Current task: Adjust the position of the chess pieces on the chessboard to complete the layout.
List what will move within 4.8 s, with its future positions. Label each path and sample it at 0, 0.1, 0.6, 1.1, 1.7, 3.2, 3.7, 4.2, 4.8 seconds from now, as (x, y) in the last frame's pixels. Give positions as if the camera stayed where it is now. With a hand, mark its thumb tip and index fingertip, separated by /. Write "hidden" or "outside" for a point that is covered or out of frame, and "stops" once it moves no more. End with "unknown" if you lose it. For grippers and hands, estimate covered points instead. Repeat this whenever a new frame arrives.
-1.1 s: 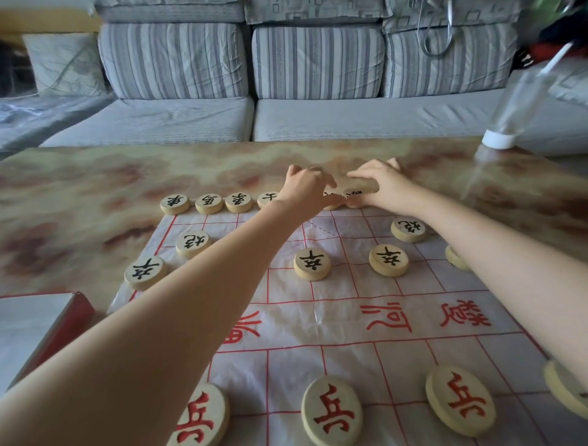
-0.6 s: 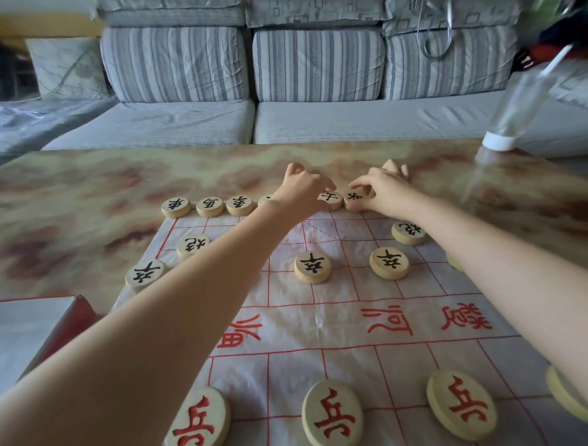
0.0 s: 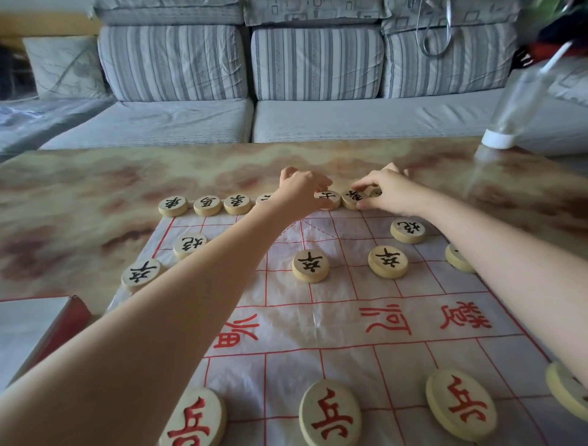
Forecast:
left hand: (336, 200)/(330, 178) (335, 200)/(329, 177) (336, 200)/(329, 178) (351, 195)/(347, 174) (400, 194)/(390, 180) (400, 193)/(389, 176) (403, 198)/(381, 184) (404, 196)/(380, 182) (399, 192)/(376, 172)
right hand: (349, 204)/(344, 184) (349, 202)/(344, 184) (350, 202)/(345, 186) (402, 190)/(391, 169) (401, 197)/(406, 179) (409, 209)/(410, 181) (400, 204)/(412, 187) (406, 206)/(412, 185) (408, 206)/(417, 180)

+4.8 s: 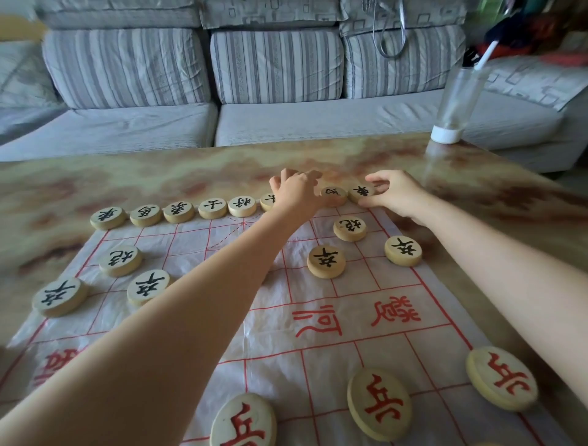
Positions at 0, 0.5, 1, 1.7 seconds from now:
left hand: (343, 191)/(322, 172) (309, 161)/(305, 165) (267, 151)/(273, 155) (248, 183)/(258, 186)
right hand: (355, 204)/(364, 178) (357, 185)/(352, 166) (342, 183)/(331, 169) (313, 206)/(294, 196)

